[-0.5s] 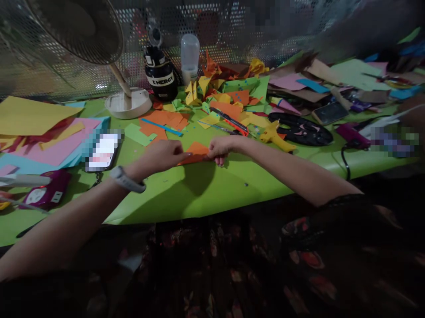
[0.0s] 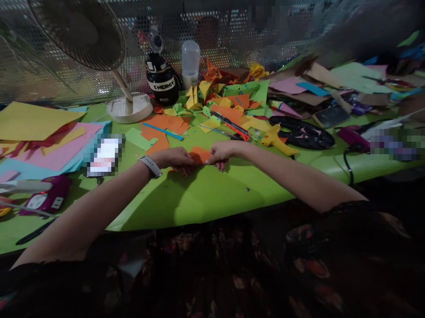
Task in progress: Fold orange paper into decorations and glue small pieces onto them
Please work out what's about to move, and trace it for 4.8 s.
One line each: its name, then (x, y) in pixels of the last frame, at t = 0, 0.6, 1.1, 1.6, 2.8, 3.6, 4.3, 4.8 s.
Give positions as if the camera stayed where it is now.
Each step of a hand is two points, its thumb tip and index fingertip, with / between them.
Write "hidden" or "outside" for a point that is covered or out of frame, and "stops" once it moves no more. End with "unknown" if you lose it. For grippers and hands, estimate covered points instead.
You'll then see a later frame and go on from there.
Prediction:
folded orange paper: (199, 156) (195, 160) (193, 157) (184, 149) (182, 152) (186, 148) (187, 152) (187, 152)
left hand: (198, 169)/(194, 165) (173, 176)/(158, 179) (167, 155)/(155, 161) (184, 139)/(182, 146) (180, 143)/(178, 146) (180, 144)/(184, 146) (187, 148)/(192, 148) (186, 148)/(188, 146)
right hand: (202, 166)/(213, 167) (203, 166)/(215, 165) (203, 163)/(209, 163) (186, 145)/(192, 149) (189, 166)/(175, 168) (186, 154)/(187, 155) (188, 155)/(190, 158) (189, 150)/(192, 155)

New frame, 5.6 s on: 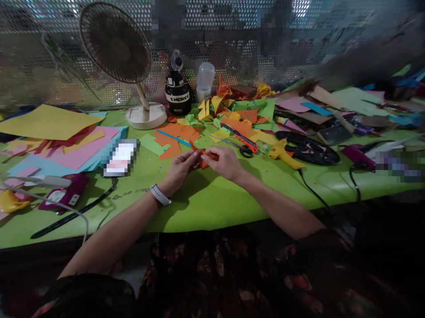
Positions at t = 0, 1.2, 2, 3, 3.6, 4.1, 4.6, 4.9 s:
folded orange paper: (201, 158) (202, 148) (197, 151) (198, 152) (198, 152) (201, 152) (197, 154) (197, 154)
left hand: (200, 153)/(201, 153) (191, 146)/(191, 146) (203, 157)/(202, 154) (206, 158)/(205, 154) stops
right hand: (202, 155)/(205, 159) (207, 144)/(208, 146) (205, 148)/(206, 149) (207, 145)/(209, 151) (207, 146)/(208, 151) (220, 134)/(218, 141) (204, 149)/(210, 155) (203, 150)/(209, 156)

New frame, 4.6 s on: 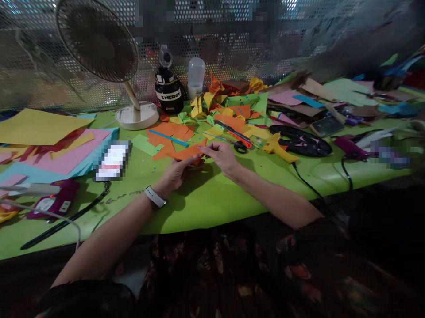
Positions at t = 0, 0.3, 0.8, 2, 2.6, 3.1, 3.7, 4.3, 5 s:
folded orange paper: (191, 153) (190, 153) (192, 151) (193, 153) (197, 141) (188, 143) (187, 143) (176, 134) (177, 140)
black-handled scissors: (236, 146) (236, 146) (236, 146) (236, 146) (236, 146) (236, 146) (234, 144) (204, 150) (194, 159)
right hand: (197, 147)/(204, 153) (195, 148)/(203, 154) (198, 145)/(205, 152) (201, 150)/(203, 154) (200, 148)/(206, 146) (204, 146)/(206, 148) (242, 150)/(242, 148) (208, 155)/(214, 157) (201, 170)/(209, 170)

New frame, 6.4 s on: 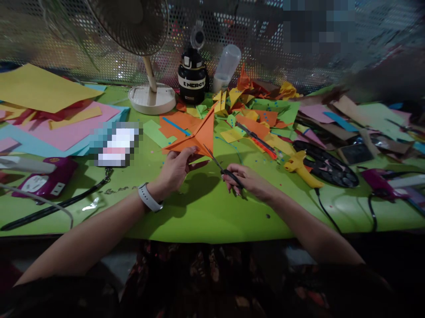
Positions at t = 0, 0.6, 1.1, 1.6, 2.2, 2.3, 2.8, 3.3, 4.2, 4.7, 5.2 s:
left hand: (198, 147)/(196, 153) (198, 147)/(196, 153) (197, 147)/(196, 153) (196, 147)/(195, 153) (196, 147)/(193, 150) (195, 148)/(194, 150) (195, 148)/(196, 151) (196, 149)/(194, 150) (199, 152)/(199, 154) (200, 153)/(201, 156) (201, 155)/(203, 158)

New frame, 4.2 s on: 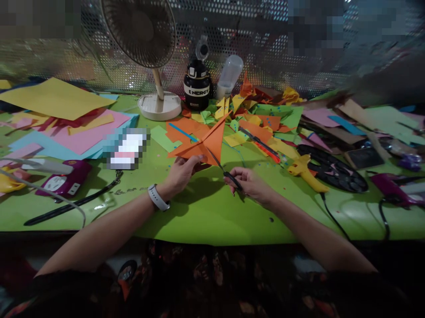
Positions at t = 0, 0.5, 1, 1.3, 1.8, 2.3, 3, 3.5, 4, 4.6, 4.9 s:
folded orange paper: (207, 147) (207, 147) (209, 148) (209, 149) (209, 149) (210, 149) (204, 148) (209, 152) (215, 157) (215, 166) (214, 166)
black-handled scissors: (225, 173) (224, 173) (223, 171) (224, 171) (224, 171) (224, 172) (252, 153) (258, 158) (260, 162) stops
left hand: (204, 155)/(203, 158) (204, 157)/(205, 159) (206, 158)/(207, 161) (207, 158)/(207, 162) (206, 159)/(207, 163) (207, 159)/(208, 162) (201, 154)/(198, 156) (203, 158)/(200, 155) (208, 163)/(205, 161) (207, 173)/(211, 154) (208, 170)/(213, 160)
right hand: (221, 181)/(228, 183) (220, 180)/(227, 183) (221, 179)/(227, 183) (222, 179)/(227, 183) (221, 179)/(228, 183) (222, 180)/(227, 184) (249, 158)/(256, 160) (257, 161)/(263, 160) (227, 172)/(219, 159) (229, 177)/(218, 169) (225, 175)/(217, 170)

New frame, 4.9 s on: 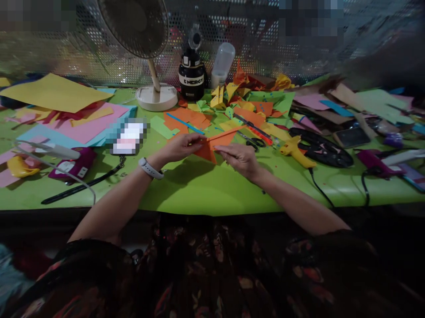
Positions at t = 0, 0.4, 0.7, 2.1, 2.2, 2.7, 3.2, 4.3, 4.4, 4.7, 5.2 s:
folded orange paper: (209, 147) (211, 147) (213, 147) (213, 157) (213, 157) (213, 157) (212, 155) (214, 155) (213, 156) (213, 158) (222, 138)
left hand: (204, 151)/(208, 142) (207, 146)/(210, 143) (209, 148)/(212, 143) (210, 151)/(213, 144) (210, 151)/(213, 144) (212, 152)/(213, 145) (213, 151)/(214, 141) (212, 150)/(212, 136) (212, 151)/(213, 137) (213, 153)/(214, 139) (204, 144)/(202, 141)
right hand: (219, 154)/(213, 150) (220, 148)/(217, 148) (219, 146)/(219, 149) (217, 152)/(223, 150) (216, 152)/(223, 150) (216, 153)/(222, 152) (216, 150)/(223, 149) (220, 151)/(225, 156) (220, 153)/(225, 157) (219, 156)/(224, 163) (227, 139)/(229, 149)

